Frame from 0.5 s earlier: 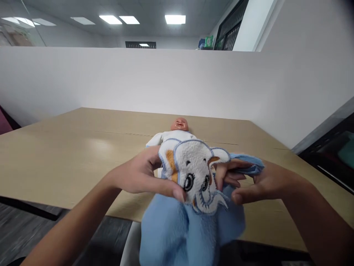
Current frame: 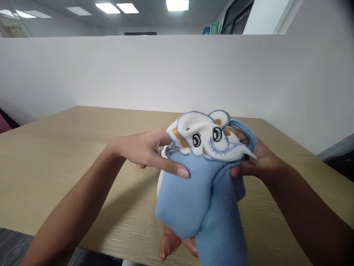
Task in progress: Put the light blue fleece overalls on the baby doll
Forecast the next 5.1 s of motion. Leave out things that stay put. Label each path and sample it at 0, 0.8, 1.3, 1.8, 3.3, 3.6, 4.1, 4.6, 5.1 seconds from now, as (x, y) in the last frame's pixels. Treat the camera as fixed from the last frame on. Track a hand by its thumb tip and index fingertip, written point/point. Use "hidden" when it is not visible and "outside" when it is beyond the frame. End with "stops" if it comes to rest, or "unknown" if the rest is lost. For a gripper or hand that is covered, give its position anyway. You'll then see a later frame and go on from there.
light blue fleece overalls: (204, 181) (193, 176) (196, 167) (194, 203) (170, 210) (168, 215) (170, 208) (179, 192) (185, 190)
baby doll in white outfit: (169, 238) (169, 238) (169, 238) (169, 238) (169, 238) (169, 238) (169, 238) (178, 149) (182, 148)
left hand: (187, 179)/(194, 162) (173, 184)/(178, 179) (176, 186)/(183, 183) (174, 214)/(184, 204) (161, 220)/(163, 218) (159, 227)/(157, 234) (159, 215)/(156, 194) (154, 181)/(157, 170) (169, 171)/(165, 155)
right hand: (225, 175)/(204, 147) (210, 186)/(201, 180) (213, 191)/(187, 170) outside/(180, 202) (181, 219)/(177, 207) (182, 221)/(178, 208) (181, 218)/(173, 191) (179, 193)/(176, 177) (202, 177)/(195, 173)

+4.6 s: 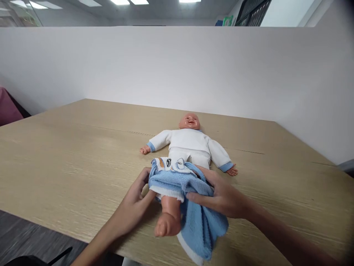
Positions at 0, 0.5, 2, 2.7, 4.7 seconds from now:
light blue fleece overalls: (188, 196) (194, 195) (210, 195) (206, 187) (214, 210)
left hand: (161, 182)/(163, 170) (177, 172)/(173, 154) (199, 204)/(207, 199) (198, 195)/(210, 194) (208, 215)/(212, 187)
right hand: (188, 197)/(184, 179) (212, 182)/(203, 175) (223, 173)/(209, 175) (236, 206)/(207, 190) (221, 227)/(223, 214)

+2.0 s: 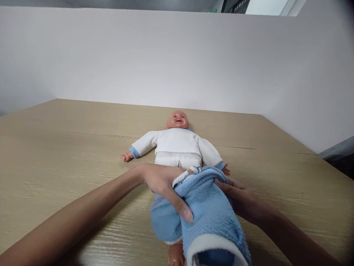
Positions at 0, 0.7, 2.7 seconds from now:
light blue fleece overalls: (202, 211) (196, 201) (207, 224)
left hand: (187, 231)/(198, 217) (187, 215)/(202, 208) (200, 237)/(203, 198)
right hand: (215, 180)/(200, 182) (233, 228)/(198, 201) (215, 242)/(218, 223)

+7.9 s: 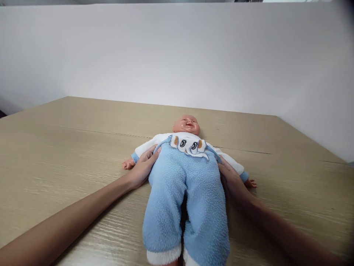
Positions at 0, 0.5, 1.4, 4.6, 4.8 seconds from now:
left hand: (163, 148)/(169, 149) (162, 148)/(162, 156) (156, 149)/(156, 149) (176, 132)/(175, 132) (173, 139)/(168, 138)
right hand: (211, 159)/(206, 156) (213, 163)/(214, 165) (161, 143)/(158, 139) (181, 138)/(184, 136) (186, 141)/(192, 142)

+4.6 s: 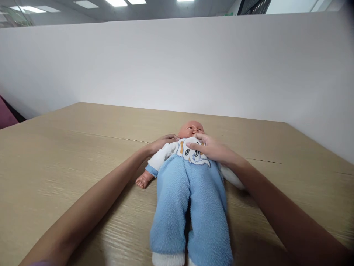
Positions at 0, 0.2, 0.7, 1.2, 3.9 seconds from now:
left hand: (181, 138)/(180, 139) (178, 146)/(173, 145) (183, 139)/(184, 138) (231, 159)/(226, 157) (204, 147)/(209, 144)
right hand: (186, 145)/(189, 143) (191, 148)/(196, 148) (239, 188)/(238, 167) (250, 166)/(255, 153) (221, 155)/(215, 157)

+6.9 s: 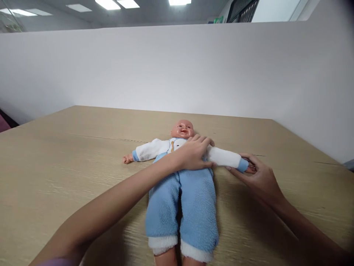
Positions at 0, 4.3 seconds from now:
right hand: (226, 166)/(233, 158) (209, 187)/(209, 192)

